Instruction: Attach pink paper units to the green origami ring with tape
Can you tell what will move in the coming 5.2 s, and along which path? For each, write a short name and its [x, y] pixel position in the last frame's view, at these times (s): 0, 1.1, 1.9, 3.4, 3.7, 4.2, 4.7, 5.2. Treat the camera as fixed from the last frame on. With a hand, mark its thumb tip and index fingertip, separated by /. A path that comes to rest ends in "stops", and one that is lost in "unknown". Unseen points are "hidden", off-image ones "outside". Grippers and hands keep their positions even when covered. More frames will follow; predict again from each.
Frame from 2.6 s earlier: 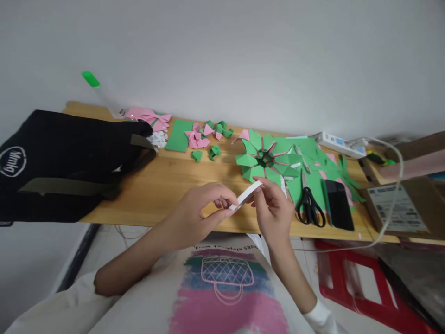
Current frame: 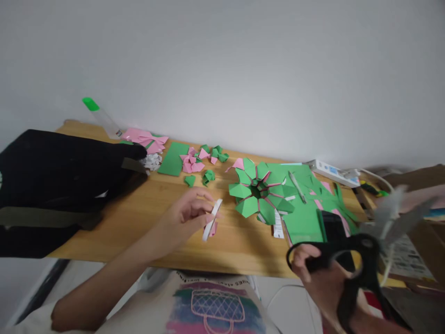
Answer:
white tape roll: [212, 220] [219, 233] [153, 201] stops
black-handled scissors: hidden [276, 251] [304, 233] stops
green origami ring: [259, 188] [259, 188] [259, 188] [249, 185] stops
left hand: [217, 215]/[210, 207] [223, 226]/[234, 221] [179, 204]/[177, 203] [247, 234]/[243, 230] [246, 231]/[242, 227] [247, 230]/[248, 225] [249, 232]/[247, 227] [250, 231]/[247, 228]

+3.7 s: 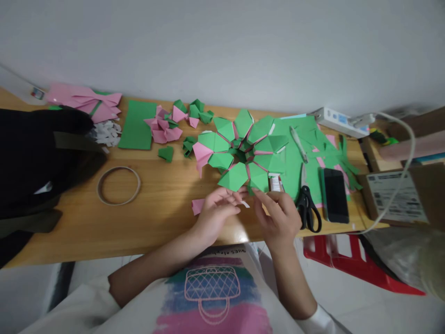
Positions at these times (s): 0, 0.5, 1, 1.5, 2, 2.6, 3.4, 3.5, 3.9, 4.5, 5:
small white tape piece: [245, 204] [247, 204] [250, 206] [248, 207] [248, 206] [242, 207] [256, 203] [258, 204] [259, 205] [277, 175] [287, 167]
left hand: [241, 208]/[236, 204] [242, 206]/[242, 202] [244, 209]/[242, 204] [245, 208]/[241, 205] [246, 206]/[242, 203] [239, 205]/[239, 206] [253, 188]/[253, 202] [254, 188]/[254, 202] [257, 188]/[255, 202] [255, 188]/[257, 200] [251, 189]/[248, 191]
right hand: [260, 198]/[250, 189] [259, 196]/[253, 190] [257, 191]/[254, 192] [256, 186]/[257, 190] [254, 186]/[262, 201] [252, 186]/[257, 201] [267, 190]/[261, 204] [267, 202]/[262, 208] [259, 213]/[257, 213] [263, 195]/[283, 177] [258, 190]/[282, 174]

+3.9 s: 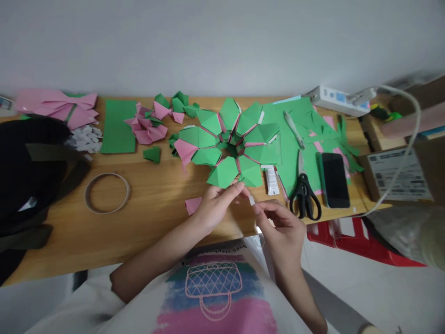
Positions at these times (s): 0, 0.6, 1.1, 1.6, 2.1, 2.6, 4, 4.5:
small white tape piece: [252, 200] [268, 167] [278, 157] [265, 177] [239, 181] [237, 179] [239, 179] [242, 184]
left hand: [248, 182]/[249, 197] [246, 183]/[250, 195] [244, 184]/[242, 186] [243, 183]/[242, 187] [242, 181]/[239, 194] [244, 181]/[242, 190] [240, 176]/[240, 184] [241, 177]/[237, 185]
right hand: [254, 208]/[252, 208] [255, 189]/[276, 168] [250, 185]/[275, 164] [262, 185]/[273, 179] [244, 184]/[248, 189] [244, 181]/[248, 188] [242, 177]/[247, 187] [240, 191]/[245, 198]

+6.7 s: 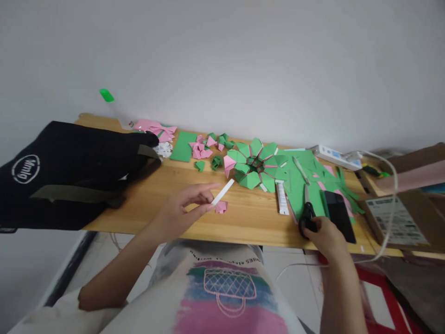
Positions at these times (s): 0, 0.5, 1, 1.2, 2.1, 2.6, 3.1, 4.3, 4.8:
white tape roll: [222, 193] [231, 194] [241, 208] [247, 216] [271, 228] [271, 220] [271, 218] [224, 187] [224, 181]
black-handled scissors: [308, 212] [326, 214] [358, 214] [348, 210] [286, 182] [281, 179] [282, 179] [280, 210] [281, 208]
left hand: [214, 206]/[219, 190] [223, 206]/[233, 196] [227, 207]/[231, 189] [227, 207]/[232, 187] [257, 224]/[264, 215] [256, 218]/[267, 206] [255, 211]/[263, 209] [236, 181]/[245, 167] [238, 177]/[241, 173]
right hand: [303, 226]/[310, 223] [325, 224]/[328, 225] [402, 250]/[357, 231] [390, 248]/[345, 233] [275, 223]/[295, 212] [274, 210]/[291, 207] [274, 206]/[288, 204] [292, 236]/[303, 227] [293, 225]/[306, 222]

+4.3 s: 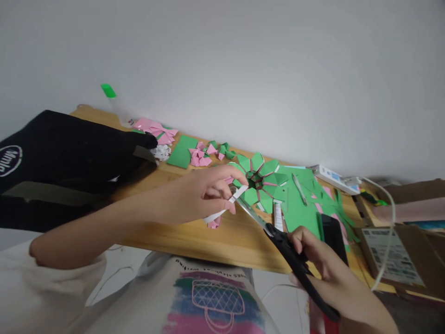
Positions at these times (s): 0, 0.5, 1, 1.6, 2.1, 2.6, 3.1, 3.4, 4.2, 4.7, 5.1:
white tape roll: [220, 210] [221, 207] [154, 185] stops
black-handled scissors: [276, 236] [277, 232] [310, 224] [305, 229] stops
small white tape piece: [261, 207] [261, 207] [261, 207] [261, 207] [261, 207] [260, 206] [274, 204] [275, 204] hidden hidden hidden
small white tape piece: [241, 190] [241, 192] [176, 174] [242, 209] [249, 213] [292, 201] [292, 207] hidden hidden [280, 198] [283, 195]
left hand: [233, 204]/[244, 188] [236, 203]/[239, 199] [169, 187]/[178, 182] [228, 209]/[237, 206] [239, 215]/[247, 210] [243, 196]/[240, 200] [258, 205]/[252, 204] [260, 205]/[254, 203] [256, 204]/[254, 203] stops
right hand: [286, 268]/[299, 259] [288, 254]/[302, 253] [306, 236]/[314, 236] [265, 224]/[260, 225] [251, 220]/[249, 220] [269, 212]/[287, 207] [264, 217]/[289, 203] [256, 215]/[268, 199] [256, 215]/[273, 198] [258, 214]/[277, 198] [261, 211]/[279, 197]

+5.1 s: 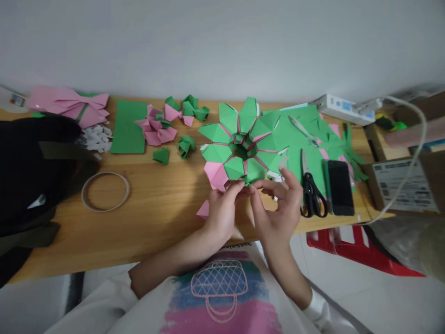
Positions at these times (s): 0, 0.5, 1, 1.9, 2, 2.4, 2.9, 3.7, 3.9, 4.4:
green origami ring: [243, 146] [243, 146] [245, 148] [256, 145] [256, 145] [256, 144] [252, 145] stops
small white tape piece: [282, 162] [283, 160] [287, 158] [290, 158] [291, 158] [293, 155] [294, 155] [294, 161] stops
left hand: [246, 182]/[240, 180] [250, 187]/[246, 176] [255, 187]/[247, 185] [256, 181]/[249, 184] [258, 182]/[251, 183] [262, 181]/[255, 181] [260, 182]/[254, 181] [260, 184]/[253, 183] [262, 184]/[256, 184] [264, 183]/[259, 190]
right hand: [254, 189]/[278, 168] [256, 188]/[278, 167] [258, 188]/[283, 164] [267, 190]/[291, 160] [266, 190]/[292, 160] [267, 186]/[291, 157] [267, 185]/[294, 160] [263, 184]/[289, 167] stops

